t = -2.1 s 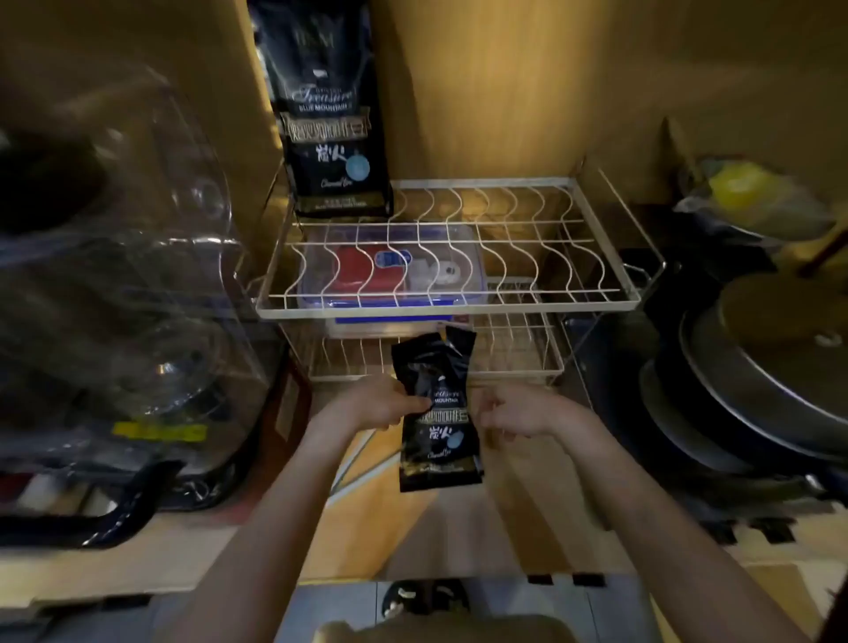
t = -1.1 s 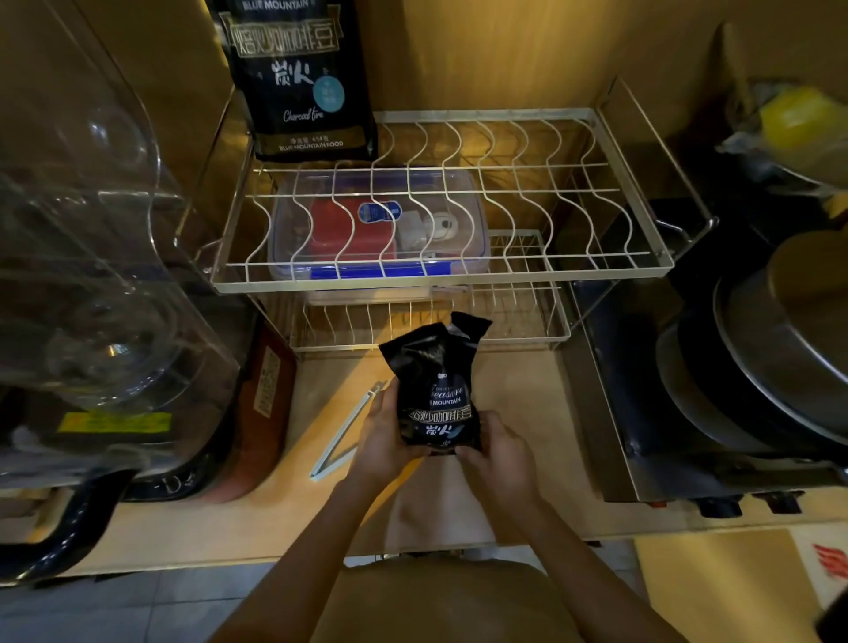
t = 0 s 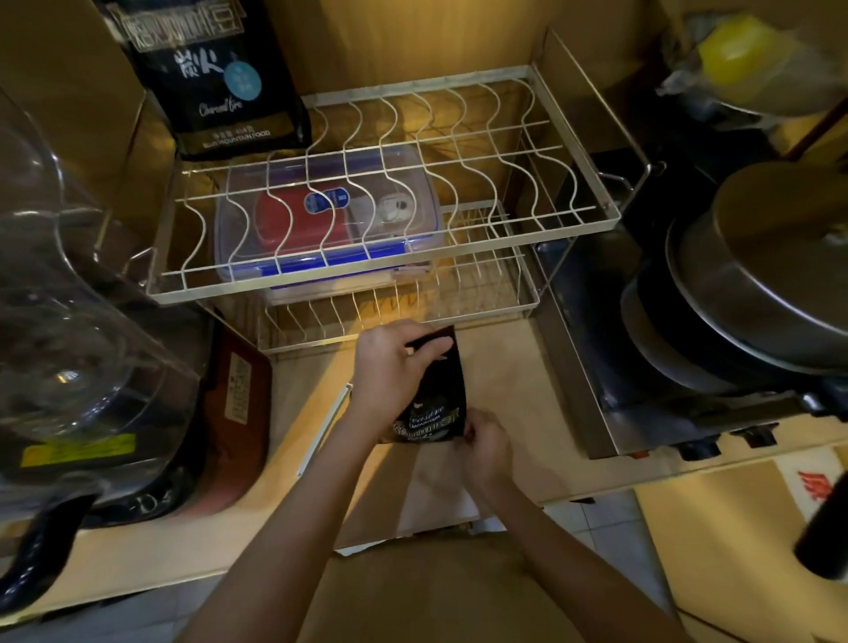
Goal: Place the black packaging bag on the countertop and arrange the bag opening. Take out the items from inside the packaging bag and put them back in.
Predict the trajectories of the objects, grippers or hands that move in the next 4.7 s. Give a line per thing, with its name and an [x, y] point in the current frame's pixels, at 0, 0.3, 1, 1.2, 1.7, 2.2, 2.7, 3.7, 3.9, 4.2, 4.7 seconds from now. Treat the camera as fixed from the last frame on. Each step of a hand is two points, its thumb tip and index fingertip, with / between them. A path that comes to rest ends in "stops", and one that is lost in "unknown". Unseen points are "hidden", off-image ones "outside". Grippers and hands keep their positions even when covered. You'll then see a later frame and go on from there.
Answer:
black coffee bag with torn top: [432, 390] [431, 405] [430, 419] [438, 406] [422, 367] [418, 365] [417, 362] [438, 376] [438, 377] [435, 370] [433, 386]
left hand: [446, 337]/[443, 337] [446, 378]/[457, 377] [458, 401]/[466, 399] [452, 369]/[462, 366] [363, 367]/[342, 335] [399, 437]/[386, 418] [396, 445]/[387, 428] [398, 443]/[390, 426] [402, 442]/[396, 423] [398, 438]/[393, 428] [392, 446]/[402, 432]
right hand: [463, 441]/[462, 440] [470, 442]/[462, 445] [473, 402]/[464, 401] [469, 409]/[458, 404] [432, 389]/[439, 334] [427, 372]/[425, 335] [437, 373]/[447, 356] [390, 365]/[398, 358] [413, 356]/[402, 351] [408, 346]/[392, 344] [392, 349]/[390, 356]

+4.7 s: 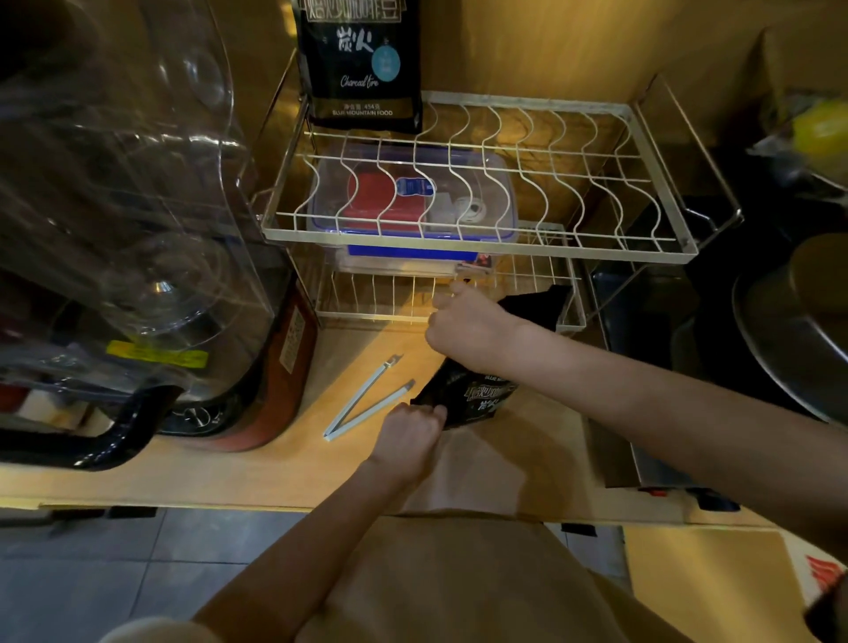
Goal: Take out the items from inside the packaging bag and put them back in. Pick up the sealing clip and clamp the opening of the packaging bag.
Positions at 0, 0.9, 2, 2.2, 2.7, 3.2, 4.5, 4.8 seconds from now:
black coffee bag with torn top: [477, 377] [474, 378] [480, 385] [477, 386] [468, 378] [467, 383] [453, 396] [449, 393]
left hand: [423, 426]/[433, 416] [453, 376]/[450, 349] [457, 418]/[447, 375] [456, 420]/[451, 376] [443, 365]/[449, 364] [461, 371]/[459, 356] [430, 367]/[427, 365] [413, 360]/[412, 339]
right hand: [453, 331]/[447, 338] [458, 324]/[455, 330] [465, 353]/[454, 339] [459, 354]/[448, 342] [498, 386]/[499, 322] [486, 386]/[489, 370] [485, 367]/[484, 358] [480, 361]/[475, 354]

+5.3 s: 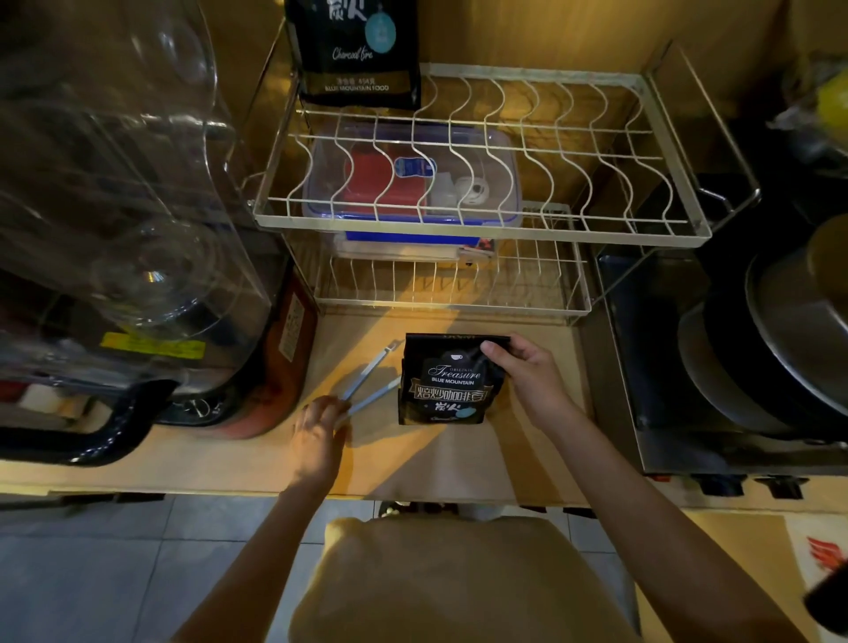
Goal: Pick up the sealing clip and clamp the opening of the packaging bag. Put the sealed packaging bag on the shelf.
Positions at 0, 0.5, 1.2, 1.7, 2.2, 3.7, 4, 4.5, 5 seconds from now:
black coffee bag with torn top: [449, 379] [450, 379] [448, 387] [449, 386] [451, 390] [451, 395] [447, 389] [444, 386] [451, 263]
light blue sealing clip: [367, 381] [357, 355] [454, 367] [464, 351] [484, 353] [494, 357] [471, 355] [458, 353] [488, 177]
left hand: [341, 443]/[345, 414] [339, 398]/[339, 392] [418, 352]/[428, 307] [417, 350]/[426, 320] [469, 366]/[475, 336] [469, 359]/[473, 341] [453, 383]/[442, 318] [418, 436]/[409, 377] [402, 345]/[413, 273]
right hand: [484, 346]/[482, 342] [486, 345]/[483, 341] [481, 349]/[482, 343] [490, 368]/[489, 338] [488, 366]/[492, 345] [490, 385]/[497, 349] [464, 437]/[469, 382] [467, 434]/[470, 382] [484, 337]/[489, 270]

